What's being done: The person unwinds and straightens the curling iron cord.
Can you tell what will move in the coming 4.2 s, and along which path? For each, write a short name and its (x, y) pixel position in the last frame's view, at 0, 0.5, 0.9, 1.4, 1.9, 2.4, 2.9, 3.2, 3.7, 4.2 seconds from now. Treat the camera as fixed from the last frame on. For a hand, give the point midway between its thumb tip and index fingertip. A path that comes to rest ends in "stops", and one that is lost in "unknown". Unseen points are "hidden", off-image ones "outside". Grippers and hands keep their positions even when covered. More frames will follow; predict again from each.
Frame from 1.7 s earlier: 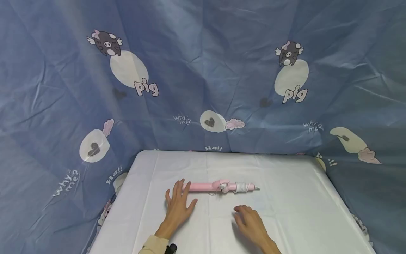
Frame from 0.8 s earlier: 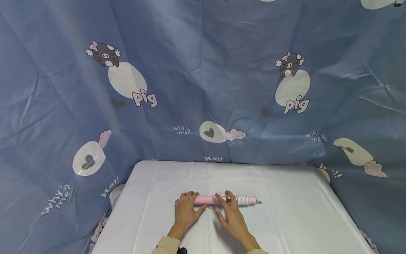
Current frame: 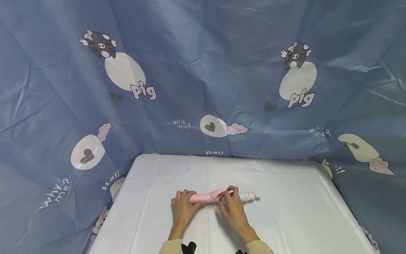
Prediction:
pink curling iron with white cord: (216, 197) (215, 196) (214, 199) (211, 200) (211, 200) (209, 202) (210, 200) (210, 199) (211, 196) (210, 195)
left hand: (197, 198) (192, 196) (190, 200) (188, 201) (186, 200) (184, 203) (184, 201) (184, 200) (185, 198) (184, 196)
right hand: (216, 200) (225, 195) (223, 193) (223, 189) (227, 186) (230, 190) (230, 193) unknown

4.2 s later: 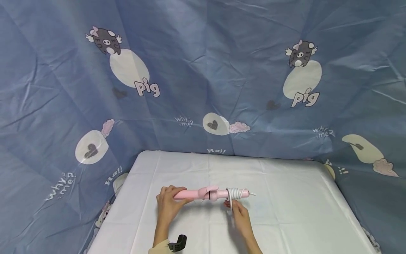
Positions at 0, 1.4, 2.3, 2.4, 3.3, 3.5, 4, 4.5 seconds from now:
right hand: (227, 200) (226, 202) (229, 198) (230, 198) (231, 187) (231, 184) (231, 181) (231, 179)

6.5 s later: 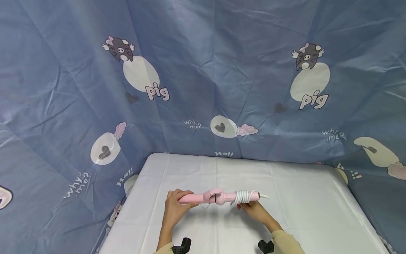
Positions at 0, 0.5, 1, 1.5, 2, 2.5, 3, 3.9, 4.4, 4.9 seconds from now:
right hand: (234, 204) (232, 210) (232, 218) (234, 219) (237, 220) (239, 216) (242, 207) (245, 196) (247, 189) (248, 186)

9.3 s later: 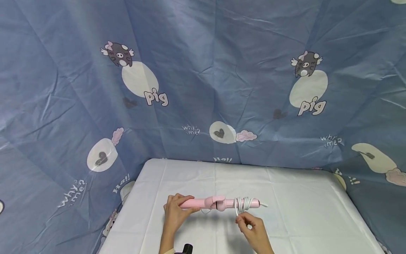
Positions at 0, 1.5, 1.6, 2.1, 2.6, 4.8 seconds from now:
right hand: (233, 219) (236, 207) (236, 206) (239, 200) (240, 195) unknown

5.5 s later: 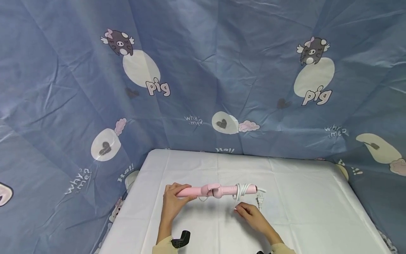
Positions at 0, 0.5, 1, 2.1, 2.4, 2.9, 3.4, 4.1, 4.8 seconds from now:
pink curling iron with white cord: (216, 190) (217, 193) (216, 191) (217, 194) (217, 194) (217, 193) (217, 195) (216, 197) (216, 199)
right hand: (232, 210) (233, 209) (235, 207) (237, 207) (238, 207) (239, 203) (241, 197) (245, 189) (246, 183)

